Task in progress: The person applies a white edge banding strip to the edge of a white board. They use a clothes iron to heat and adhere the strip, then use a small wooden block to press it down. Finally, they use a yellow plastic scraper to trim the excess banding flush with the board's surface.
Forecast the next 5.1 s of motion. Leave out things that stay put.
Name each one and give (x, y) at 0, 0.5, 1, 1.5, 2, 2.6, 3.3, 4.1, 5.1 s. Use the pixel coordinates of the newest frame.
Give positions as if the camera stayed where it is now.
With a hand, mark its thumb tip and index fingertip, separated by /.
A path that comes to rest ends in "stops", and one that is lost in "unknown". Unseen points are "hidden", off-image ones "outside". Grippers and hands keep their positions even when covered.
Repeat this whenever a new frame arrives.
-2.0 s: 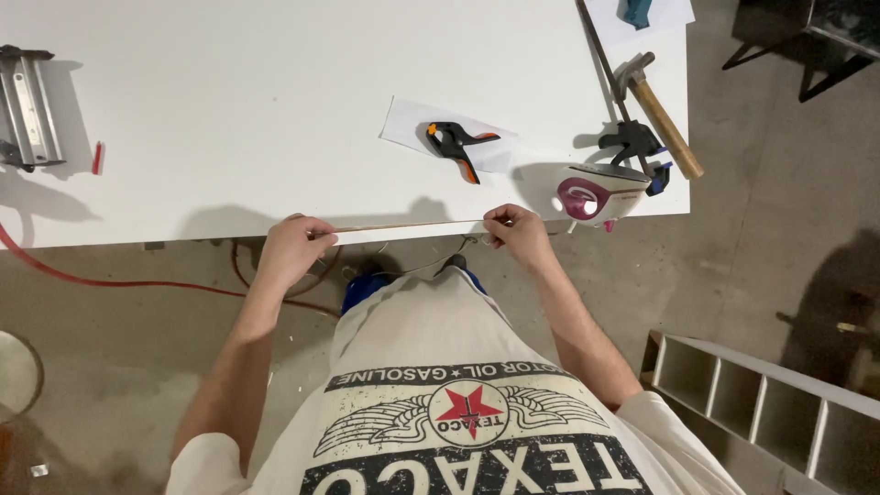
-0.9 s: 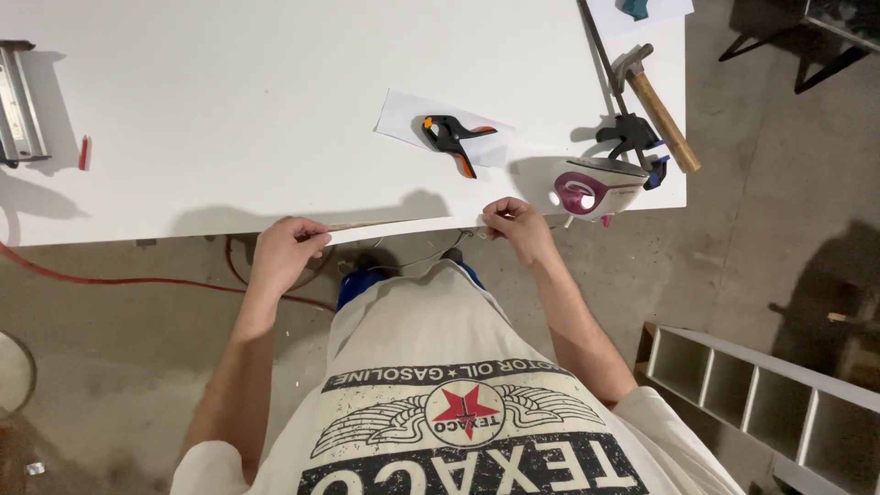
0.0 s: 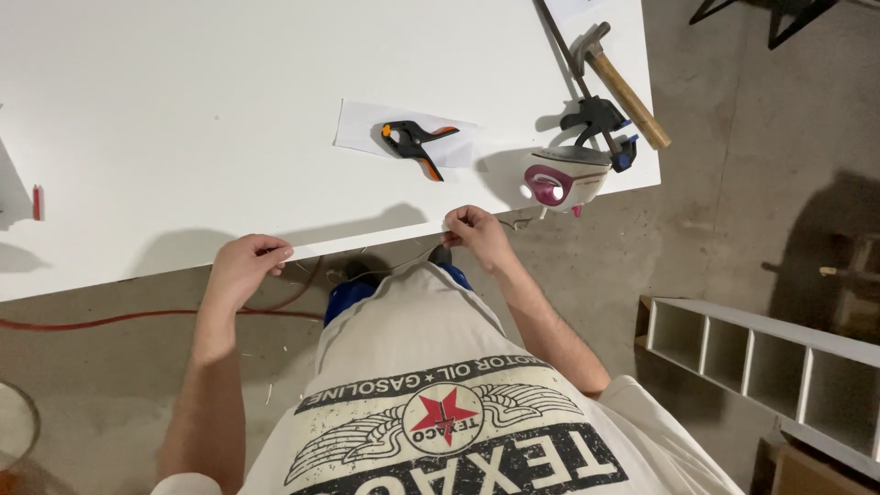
white edge banding strip: (369, 239) (369, 239) (371, 238) (370, 235) (369, 234) (363, 244) (365, 235) (365, 238) (338, 242)
black and orange spring clamp: (411, 142) (411, 142) (415, 141) (398, 96) (342, 67) stops
folded white paper sheet: (406, 133) (406, 133) (406, 133) (406, 133) (404, 127) (399, 185) (387, 232) (391, 242) (353, 239)
left hand: (288, 254)/(286, 250) (291, 252)/(288, 249) (407, 162)/(417, 132) (400, 121)/(395, 86) (407, 161)/(409, 128) (370, 190)/(382, 185) (382, 235)/(393, 233) (392, 240)/(396, 237) (308, 250)/(316, 249)
right hand: (448, 220)/(447, 221) (448, 223)/(447, 221) (441, 223)/(443, 219) (442, 221)/(442, 218) (440, 221)/(440, 218) (446, 227)/(447, 226) (447, 220)/(449, 219) (433, 232)/(432, 227) (419, 238)/(418, 236)

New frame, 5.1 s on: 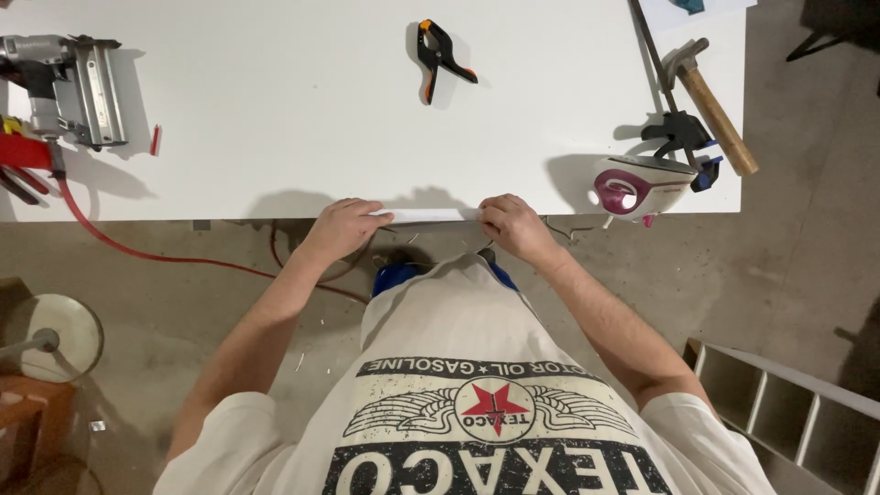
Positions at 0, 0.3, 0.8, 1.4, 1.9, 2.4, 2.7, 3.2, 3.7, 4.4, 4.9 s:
white edge banding strip: (407, 216) (405, 215) (430, 213) (434, 214) (434, 214) (436, 216) (431, 216) (431, 210) (433, 211) (435, 209) (408, 211)
folded white paper sheet: (421, 216) (419, 214) (459, 215) (462, 213) (458, 214) (466, 213) (459, 216) (464, 216) (462, 216) (462, 216) (417, 215)
white and purple clothes iron: (639, 187) (639, 187) (639, 187) (639, 187) (639, 187) (643, 186) (645, 166) (530, 232) (500, 224) (490, 224) (479, 228)
left hand: (378, 219)/(386, 220) (376, 220)/(388, 220) (450, 223)/(456, 217) (450, 219)/(459, 218) (449, 220)/(458, 218) (452, 221)/(459, 219) (449, 224)/(458, 221) (460, 219)/(462, 216) (458, 217)/(460, 217) (461, 218)/(457, 215) (395, 221)/(392, 218)
right hand: (484, 225)/(484, 223) (484, 223)/(485, 222) (479, 221)/(482, 221) (513, 211)/(519, 204) (557, 215)/(559, 190) (610, 230)/(637, 211) (622, 202)/(634, 195) (530, 223)/(557, 225) (502, 213)/(536, 209) (494, 217)/(526, 212) (482, 217)/(520, 212)

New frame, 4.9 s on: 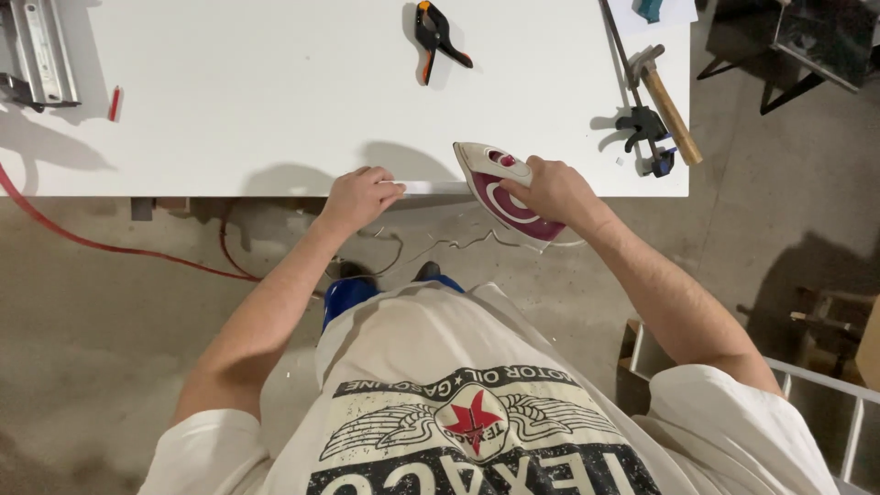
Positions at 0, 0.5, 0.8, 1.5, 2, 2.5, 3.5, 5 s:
folded white paper sheet: (424, 191) (415, 191) (411, 191) (433, 190) (411, 194) (408, 194) (395, 203) (389, 218)
white and purple clothes iron: (509, 193) (459, 192) (443, 191) (537, 197) (453, 195) (449, 193) (414, 194) (393, 194)
left hand: (399, 197)/(396, 195) (396, 193)/(397, 195) (393, 195)/(391, 193) (399, 194)/(395, 194) (386, 198)/(389, 195) (386, 200)/(377, 198) (384, 200)/(379, 200) (373, 203)/(372, 205)
right hand: (501, 186)/(531, 184) (452, 183)/(485, 179) (438, 183)/(472, 176) (530, 193)/(558, 187) (444, 187)/(478, 178) (444, 188)/(477, 181) (409, 186)/(446, 175) (393, 186)/(425, 173)

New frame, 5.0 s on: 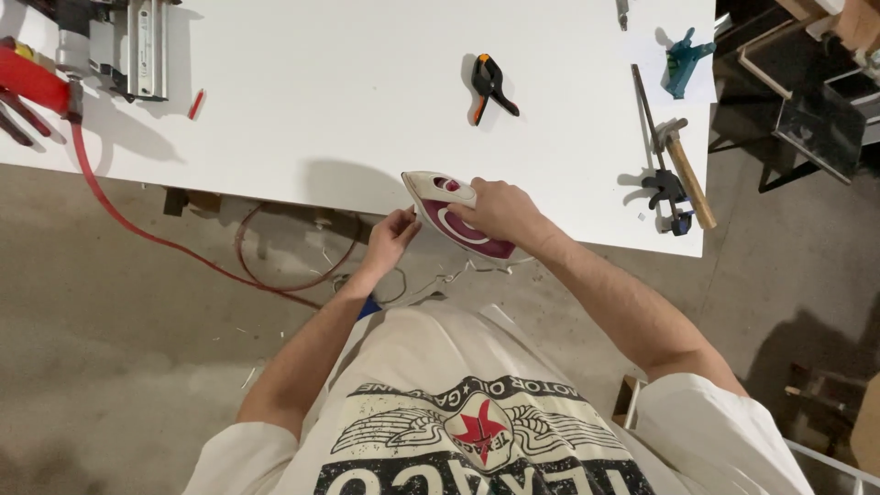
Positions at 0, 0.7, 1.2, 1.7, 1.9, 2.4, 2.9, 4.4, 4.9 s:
folded white paper sheet: (433, 239) (442, 231) (438, 233) (428, 242) (433, 239) (461, 219) (429, 240) (497, 229) (477, 228)
white and purple clothes iron: (458, 214) (486, 218) (469, 215) (443, 212) (458, 214) (519, 222) (448, 214) (580, 235) (536, 227)
left hand: (421, 223)/(418, 225) (420, 219)/(415, 218) (419, 218)/(416, 218) (419, 220)/(417, 218) (421, 218)/(418, 217) (419, 220)/(414, 220) (417, 219)/(414, 218) (455, 211)/(444, 230) (441, 215)/(431, 230)
right hand: (451, 209)/(478, 201) (480, 215)/(508, 206) (462, 210)/(486, 204) (438, 206)/(463, 197) (453, 209)/(478, 198) (513, 218)/(538, 211) (441, 208)/(465, 198) (571, 232)/(593, 226) (525, 222)/(546, 212)

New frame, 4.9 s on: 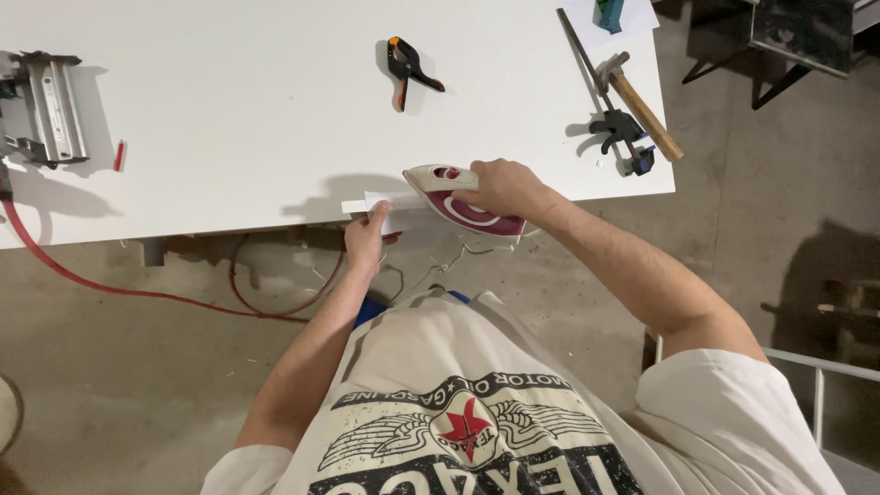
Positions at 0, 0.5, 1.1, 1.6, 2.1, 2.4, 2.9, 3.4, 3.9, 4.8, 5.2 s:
folded white paper sheet: (417, 213) (445, 211) (502, 124) (507, 115) (527, 94) stops
white and purple clothes iron: (465, 199) (555, 192) (608, 141) (566, 148) (564, 150) (572, 146) stops
small wooden block: hidden hidden hidden hidden hidden hidden hidden outside (23, 32) (224, 139) (226, 139)
yellow plastic scraper: hidden hidden hidden hidden hidden hidden hidden outside outside (193, 115) (162, 128)
brown sandpaper square: hidden hidden hidden hidden hidden hidden outside outside (49, 49) (234, 150) (234, 152)
left hand: (381, 209)/(379, 225) (399, 212)/(398, 224) (461, 100)/(444, 85) (477, 100)/(461, 91) (437, 101)/(430, 103) (361, 173)/(354, 176) (274, 194)/(238, 147) outside outside (219, 149)/(206, 122) (243, 161)/(210, 146)
right hand: (452, 197)/(477, 182) (559, 187)/(577, 185) (586, 165)/(598, 169) (550, 169)/(560, 181) (551, 188)/(563, 182) (513, 236)/(511, 246) (245, 194)/(226, 188) (197, 185)/(207, 191) (178, 180)/(189, 183) (234, 237)/(245, 238) (275, 267)/(285, 268)

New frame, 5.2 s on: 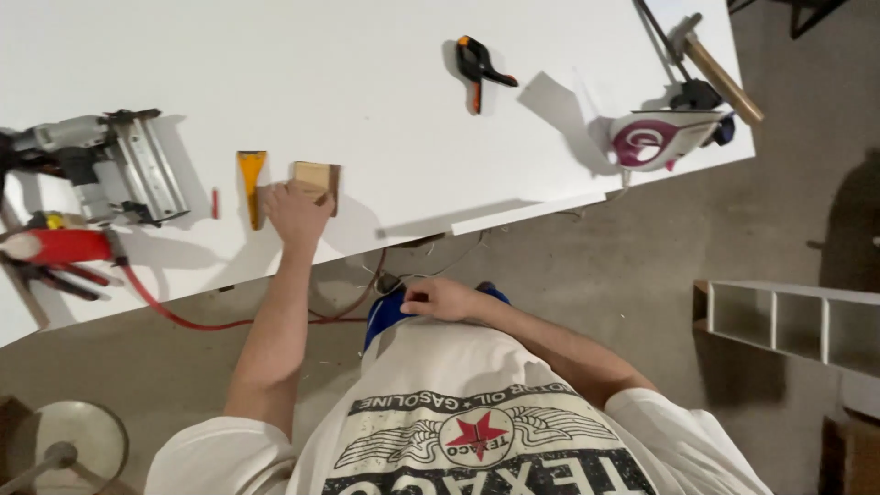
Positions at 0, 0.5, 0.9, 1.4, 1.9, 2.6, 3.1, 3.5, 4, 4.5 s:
small wooden block: (312, 180) (528, 250) (632, 187) (579, 193) (474, 226) (506, 215) (617, 181) (551, 204) (461, 225) (539, 209)
left hand: (330, 198)/(296, 188) (530, 293)/(509, 250) (475, 235)/(455, 214) (462, 225)/(454, 240) (466, 231)/(455, 236) (456, 233)/(447, 238) (458, 225)/(446, 245) (466, 228)/(448, 245) (456, 234)/(453, 228) (457, 234)/(444, 243)
right hand: (403, 309)/(406, 306) (522, 283)/(511, 225) (622, 215)/(612, 174) (581, 216)/(562, 179) (480, 242)/(463, 208) (510, 234)/(495, 198) (615, 201)/(608, 166) (553, 223)/(541, 191) (464, 245)/(453, 207) (541, 227)/(530, 195)

